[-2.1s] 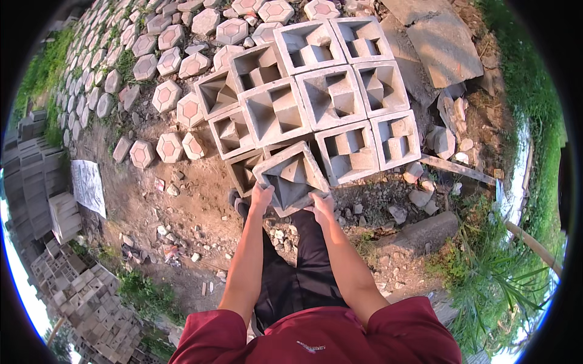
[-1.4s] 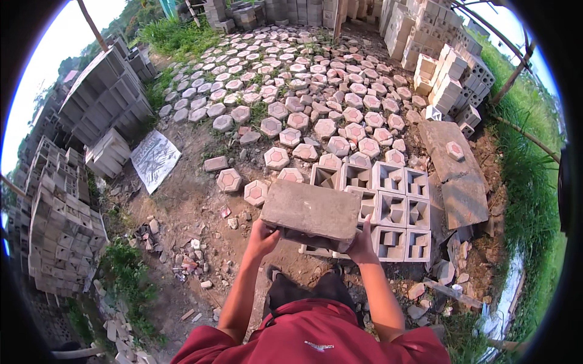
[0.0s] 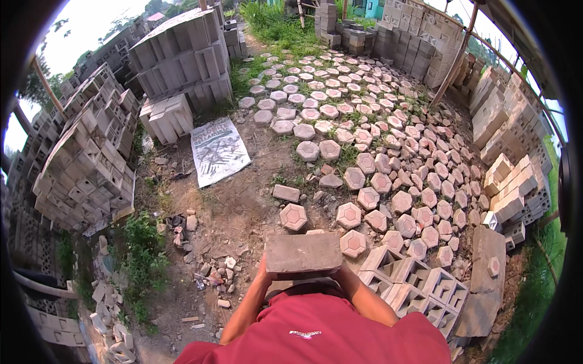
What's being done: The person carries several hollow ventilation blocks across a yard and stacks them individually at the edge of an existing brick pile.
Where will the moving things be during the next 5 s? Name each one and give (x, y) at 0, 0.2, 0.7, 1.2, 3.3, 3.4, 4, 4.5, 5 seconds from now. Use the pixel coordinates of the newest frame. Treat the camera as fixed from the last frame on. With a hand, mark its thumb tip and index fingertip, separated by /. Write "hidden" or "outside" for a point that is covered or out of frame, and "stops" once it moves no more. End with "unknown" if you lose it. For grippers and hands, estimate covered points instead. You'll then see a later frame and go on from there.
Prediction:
concrete ventilation block with diagonal pattern: (303, 255) (311, 222) (312, 153) (304, 90) (328, 28) (329, 27) (337, 19) (346, 13) (362, 24)
left hand: (267, 247)/(278, 245) (273, 212)/(288, 214) (278, 137)/(290, 145) (277, 78)/(287, 86) (319, 24)/(321, 26) (319, 23)/(322, 26) (330, 22)/(333, 23) (341, 14)/(344, 16) (355, 22)/(357, 23)

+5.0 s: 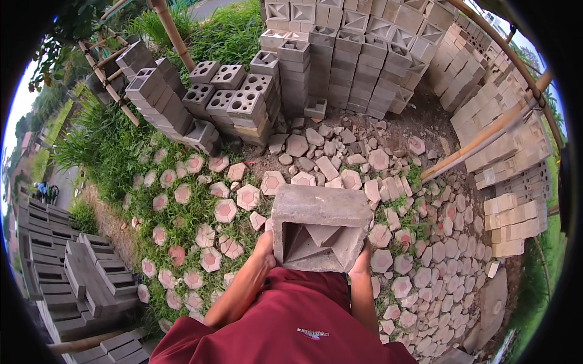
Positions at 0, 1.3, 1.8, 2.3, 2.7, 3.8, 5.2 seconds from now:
concrete ventilation block with diagonal pattern: (319, 229) (306, 120) (319, 115) (323, 112) (319, 106) (316, 104) (315, 103)
left hand: (283, 225)/(294, 227) (276, 125)/(286, 131) (292, 120)/(303, 126) (307, 118)/(311, 117) (304, 111)/(308, 109) (302, 110)/(305, 108) (330, 120)/(328, 125)
right hand: (363, 234)/(353, 223) (322, 129)/(319, 129) (331, 121)/(328, 122) (332, 117)/(331, 119) (327, 111)/(326, 114) (323, 108)/(324, 109) (333, 139)/(333, 143)

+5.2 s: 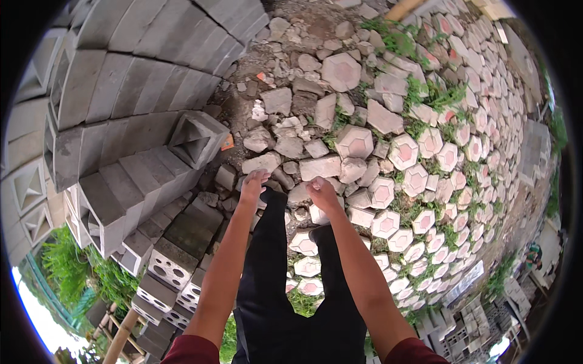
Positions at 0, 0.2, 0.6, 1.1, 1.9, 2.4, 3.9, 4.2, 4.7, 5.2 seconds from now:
left hand: (262, 170)/(268, 170) (312, 181)/(312, 182) (440, 250)/(438, 245) (513, 246)/(508, 244) (541, 237)/(537, 235) (548, 226)/(545, 225) (557, 202)/(555, 203) (555, 193)/(553, 193) (558, 186)/(557, 186) (544, 165)/(543, 164)
right hand: (308, 184)/(312, 184) (360, 210)/(360, 210) (435, 290)/(438, 288) (484, 285)/(483, 283) (526, 261)/(525, 260) (541, 251)/(539, 251) (550, 221)/(548, 221) (551, 211)/(550, 211) (554, 203)/(552, 203) (546, 176)/(545, 177)

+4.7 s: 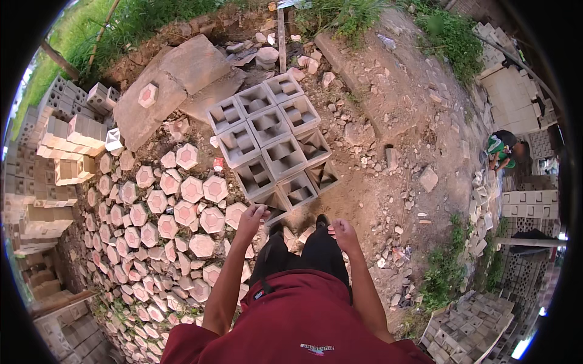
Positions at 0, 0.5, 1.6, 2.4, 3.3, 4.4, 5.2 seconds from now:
concrete ventilation block with rectangular recesses: (283, 156) (283, 156) (297, 177) (288, 267) outside outside outside
left hand: (262, 207)/(266, 209) (254, 181)/(256, 180) (267, 190)/(267, 184) (288, 303)/(288, 293) outside outside outside
right hand: (334, 220)/(332, 224) (312, 157)/(311, 162) (314, 151)/(305, 157) (277, 238)/(276, 247) (172, 348)/(179, 351) outside outside

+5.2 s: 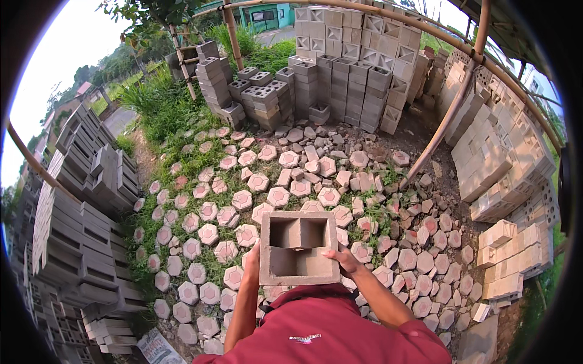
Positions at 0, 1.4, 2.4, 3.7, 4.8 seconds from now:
concrete ventilation block with rectangular recesses: (299, 248) (278, 108) (305, 103) (320, 103) (321, 104)
left hand: (256, 243)/(270, 243) (261, 107)/(269, 111) (296, 102)/(298, 107) (310, 104)/(314, 104) (306, 104)/(311, 106)
right hand: (327, 254)/(321, 241) (290, 115)/(291, 116) (313, 109)/(315, 115) (326, 108)/(328, 110) (324, 109)/(326, 112)

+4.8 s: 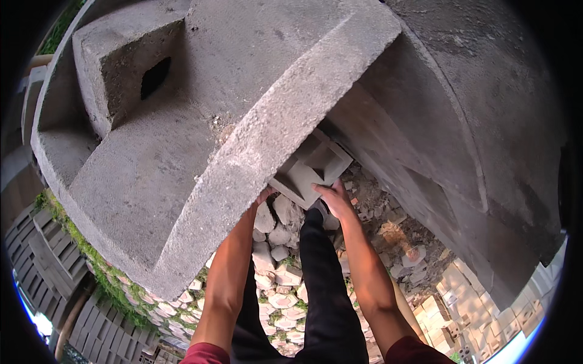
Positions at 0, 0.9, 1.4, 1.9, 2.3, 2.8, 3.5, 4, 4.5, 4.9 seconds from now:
concrete ventilation block with diagonal pattern: (294, 171) (294, 171) (294, 171) hidden hidden hidden (290, 166) (288, 163) (287, 161) (291, 158)
concrete ventilation block with rectangular recesses: (310, 167) (308, 164) (308, 164) (306, 159) (300, 158) (304, 149) (318, 131) (313, 125) (307, 118) (315, 116)
left hand: (248, 156)/(271, 153) (259, 203)/(273, 199) (249, 239)/(261, 231) (250, 179)/(267, 173) (264, 165)/(275, 155) (267, 154)/(277, 147) (262, 156)/(276, 140) (263, 149)/(271, 134) (257, 140)/(262, 130) (269, 159)/(278, 145)
right hand: (314, 186)/(322, 174) (312, 200)/(321, 201) (305, 200)/(312, 191) (330, 149)/(339, 136) (340, 187)/(323, 183) (320, 170)/(309, 161) (338, 168)/(329, 154) (334, 159)/(325, 145) stops

